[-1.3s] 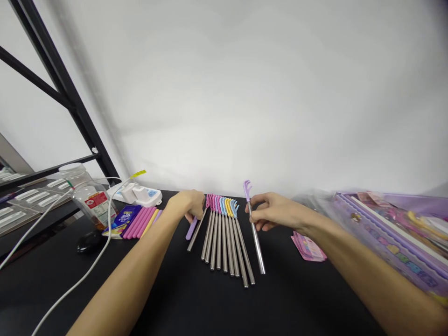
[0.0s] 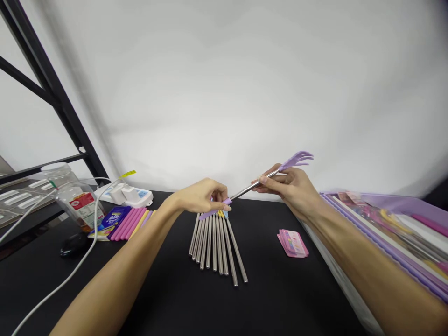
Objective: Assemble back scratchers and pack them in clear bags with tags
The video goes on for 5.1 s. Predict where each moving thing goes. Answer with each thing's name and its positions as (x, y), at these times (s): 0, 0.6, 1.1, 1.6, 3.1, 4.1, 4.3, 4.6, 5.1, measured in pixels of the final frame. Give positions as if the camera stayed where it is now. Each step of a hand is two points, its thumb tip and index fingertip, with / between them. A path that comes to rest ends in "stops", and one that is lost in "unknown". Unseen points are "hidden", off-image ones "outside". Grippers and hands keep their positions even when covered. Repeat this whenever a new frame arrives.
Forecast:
metal back scratcher with purple claw: (268, 176) (264, 180) (255, 180) (256, 197) (241, 183) (254, 195) (258, 191) (258, 195) (264, 203)
purple handle grip: (216, 209) (226, 192) (219, 187) (229, 197) (144, 166) (191, 190) (210, 186) (211, 191) (238, 201)
left hand: (232, 211)/(223, 209) (237, 190)/(232, 195) (234, 189)/(239, 188) (245, 201)/(241, 201) (212, 178)/(206, 180) (240, 194)/(236, 196) (219, 188)/(214, 193) (212, 190)/(209, 197) (246, 204)/(241, 205)
right hand: (257, 178)/(260, 180) (250, 180)/(259, 184) (271, 170)/(271, 173) (258, 202)/(260, 211) (314, 198)/(345, 215) (278, 196)/(283, 202) (287, 198)/(294, 203) (282, 198)/(300, 210) (273, 206)/(278, 216)

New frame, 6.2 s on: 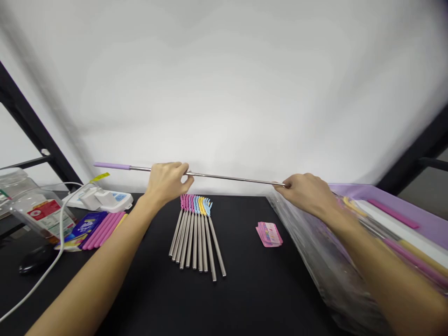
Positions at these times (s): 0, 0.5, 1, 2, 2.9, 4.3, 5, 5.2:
metal back scratcher with purple claw: (214, 176) (201, 181) (221, 185) (237, 185) (245, 199) (265, 191) (255, 192) (251, 201)
purple handle grip: (112, 166) (100, 178) (142, 179) (174, 187) (196, 194) (228, 197) (230, 197) (229, 203)
left hand: (192, 174)/(188, 175) (218, 184)/(215, 188) (222, 188)/(220, 189) (201, 187)/(202, 189) (232, 198)/(229, 198) (234, 197)/(231, 204) (244, 198)/(240, 203) (242, 205)/(235, 210)
right hand: (275, 183)/(285, 197) (266, 186)/(274, 198) (260, 191)/(271, 199) (266, 191)/(275, 193) (267, 215)/(273, 209) (275, 190)/(278, 197) (283, 199)/(288, 200) (303, 219)/(315, 220)

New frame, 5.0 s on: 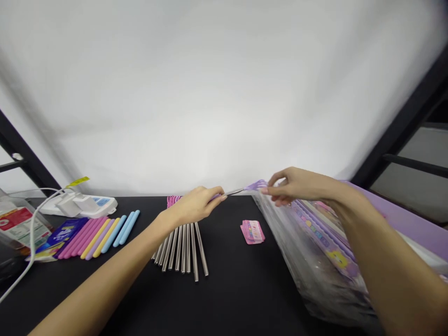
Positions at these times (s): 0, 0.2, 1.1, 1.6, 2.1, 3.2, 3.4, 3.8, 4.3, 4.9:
metal back scratcher with purple claw: (237, 191) (235, 201) (238, 206) (234, 206) (228, 206) (223, 200) (223, 202) (226, 205) (228, 196) (229, 184)
purple handle grip: (214, 197) (213, 203) (212, 207) (206, 206) (201, 205) hidden hidden hidden hidden hidden
clear plastic bag: hidden hidden (293, 229) (287, 209) (266, 199) (256, 183) (255, 180) (257, 178) (261, 174) (249, 177)
left hand: (226, 198)/(223, 203) (225, 205)/(220, 210) (227, 210)/(221, 215) (224, 210)/(216, 217) (217, 211)/(209, 217) (212, 207)/(207, 214) (212, 208)/(208, 216) (215, 210)/(210, 218) (220, 205)/(213, 213) (222, 192)/(222, 193)
right hand: (263, 197)/(269, 198) (284, 216)/(293, 217) (288, 205)/(289, 208) (254, 194)/(260, 196) (261, 203)/(249, 176) (243, 188)/(239, 180) (245, 185)/(242, 180) (246, 176)/(252, 173) (249, 166)/(259, 169) (244, 168)/(246, 168)

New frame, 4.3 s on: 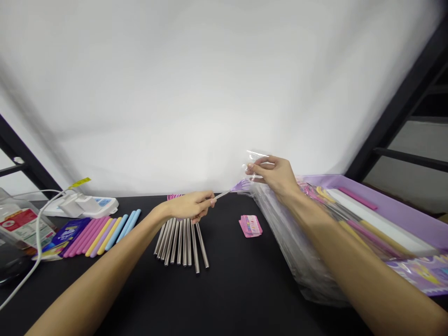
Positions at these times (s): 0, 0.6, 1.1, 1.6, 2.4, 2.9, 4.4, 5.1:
metal back scratcher with purple claw: (225, 192) (226, 180) (228, 179) (242, 174) (254, 164) (254, 164) (243, 164) (227, 210)
purple handle grip: hidden hidden hidden (220, 191) (231, 183) (235, 182) (234, 192) (244, 256)
clear plastic bag: (257, 170) (245, 174) (244, 170) (261, 164) (252, 171) (253, 170) (245, 169) (240, 238)
left hand: (218, 201)/(212, 209) (220, 188)/(220, 190) (227, 191)/(223, 194) (226, 197)/(226, 197) (228, 198)/(226, 191) (229, 209)/(227, 184) (237, 205)/(224, 192) (221, 179)/(217, 176)
right hand: (245, 162)/(255, 165) (240, 165)/(243, 165) (235, 170)/(235, 172) (244, 163)/(245, 168) (241, 167)/(240, 170) (243, 170)/(241, 167) (234, 179)/(235, 167) (219, 210)/(222, 212)

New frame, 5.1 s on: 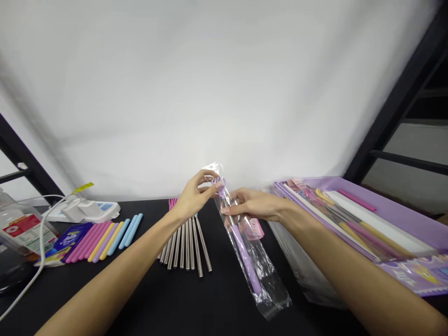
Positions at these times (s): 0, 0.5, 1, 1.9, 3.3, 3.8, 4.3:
metal back scratcher with purple claw: (229, 213) (236, 217) (239, 224) (234, 249) (221, 255) (221, 258) (221, 259)
purple handle grip: (246, 259) (258, 261) (262, 265) (237, 302) (216, 304) stops
clear plastic bag: (242, 241) (252, 243) (256, 250) (240, 268) (222, 270) stops
left hand: (222, 183)/(219, 180) (227, 194)/(218, 180) (224, 192)/(211, 172) (238, 213)/(229, 179) (228, 228)/(234, 200) (229, 231)/(236, 201) (230, 231)/(237, 202)
right hand: (222, 213)/(225, 215) (228, 217)/(229, 218) (231, 223)/(236, 221) (236, 186)/(232, 186) (262, 242)/(250, 219) (259, 237)/(254, 218) (260, 241)/(258, 224)

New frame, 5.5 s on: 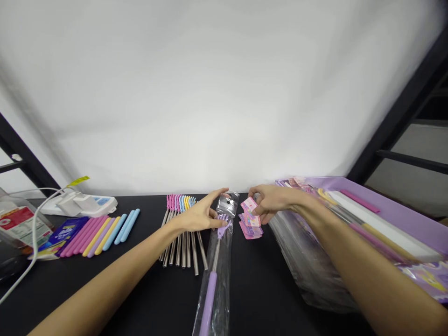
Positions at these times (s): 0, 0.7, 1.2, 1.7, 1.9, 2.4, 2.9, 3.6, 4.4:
metal back scratcher with purple claw: (217, 253) (218, 254) (217, 255) (218, 255) (217, 253) (218, 254) (221, 248) (232, 234) (345, 209)
purple handle grip: (209, 303) (209, 305) (209, 304) (205, 304) (201, 303) (204, 303) (214, 296) (228, 285) (386, 240)
clear plastic bag: (217, 268) (217, 269) (217, 269) (215, 268) (213, 267) (215, 267) (221, 261) (232, 254) (359, 218)
pink paper tag: (251, 207) (247, 200) (243, 198) (237, 197) (235, 197) (234, 204) (232, 199) (236, 194) (318, 174)
left hand: (227, 225)/(231, 189) (228, 226)/(229, 189) (228, 226)/(231, 189) (232, 227)/(235, 186) (231, 226)/(232, 182) (232, 226)/(232, 180) (230, 219)/(227, 177) (239, 201)/(226, 167) (320, 204)/(322, 197)
right hand: (254, 218)/(249, 204) (249, 209)/(246, 207) (246, 206)/(244, 201) (241, 202)/(245, 194) (239, 203)/(237, 189) (235, 199)/(237, 196) (233, 183)/(239, 185) (236, 199)/(249, 193) (345, 200)/(344, 190)

